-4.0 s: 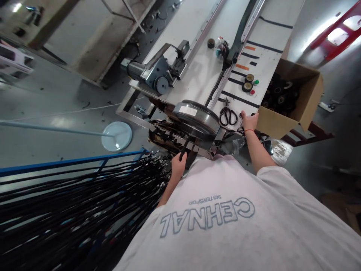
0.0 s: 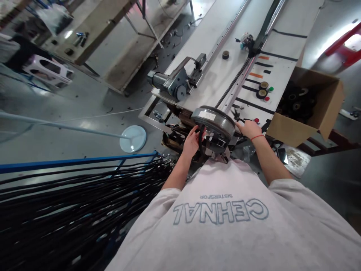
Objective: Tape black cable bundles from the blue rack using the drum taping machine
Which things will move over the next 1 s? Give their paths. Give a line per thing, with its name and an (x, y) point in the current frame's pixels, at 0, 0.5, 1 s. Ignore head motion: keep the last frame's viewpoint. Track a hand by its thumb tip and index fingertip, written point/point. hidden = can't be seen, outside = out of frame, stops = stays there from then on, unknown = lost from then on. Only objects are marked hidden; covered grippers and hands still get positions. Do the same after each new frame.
left hand: (199, 130)/(200, 126) (209, 129)/(209, 134) (204, 145)/(203, 135)
right hand: (235, 123)/(242, 127) (219, 110)/(220, 121) unknown

